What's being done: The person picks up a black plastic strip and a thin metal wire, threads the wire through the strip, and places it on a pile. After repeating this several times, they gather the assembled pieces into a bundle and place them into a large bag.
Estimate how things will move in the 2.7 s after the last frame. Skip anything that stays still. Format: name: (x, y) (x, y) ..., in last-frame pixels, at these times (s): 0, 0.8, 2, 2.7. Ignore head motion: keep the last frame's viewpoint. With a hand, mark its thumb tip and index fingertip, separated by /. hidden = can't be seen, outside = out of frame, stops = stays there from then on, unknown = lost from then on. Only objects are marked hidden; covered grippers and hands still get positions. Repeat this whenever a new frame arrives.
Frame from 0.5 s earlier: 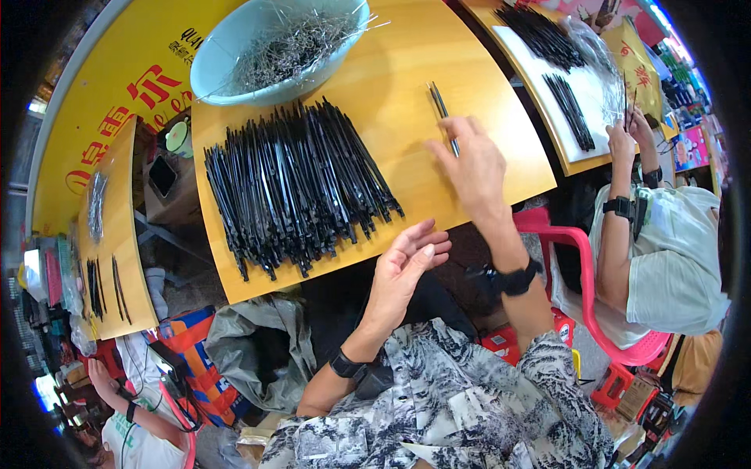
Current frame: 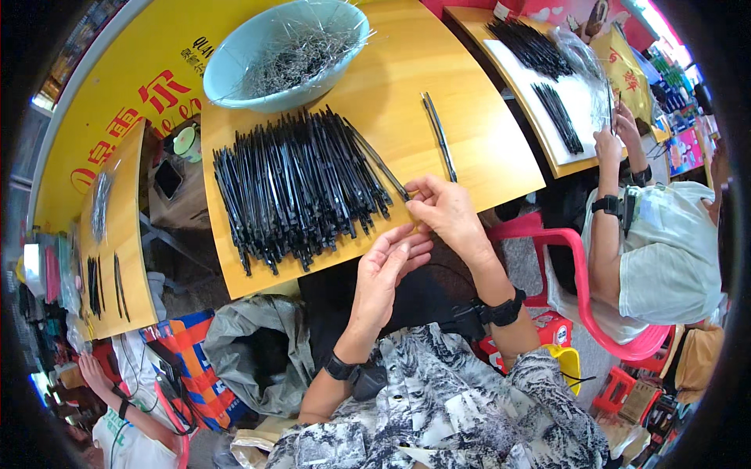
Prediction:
black plastic strip: (379, 161) (388, 163) (347, 211) (381, 198)
thin metal wire: hidden hidden (328, 71) (424, 188)
left hand: (406, 241)/(414, 227) (411, 230)/(417, 225) (389, 259)/(393, 248) (407, 251)/(407, 237)
right hand: (410, 207)/(410, 191) (432, 232)/(427, 226) (342, 68)/(343, 73) (438, 169)/(436, 171)

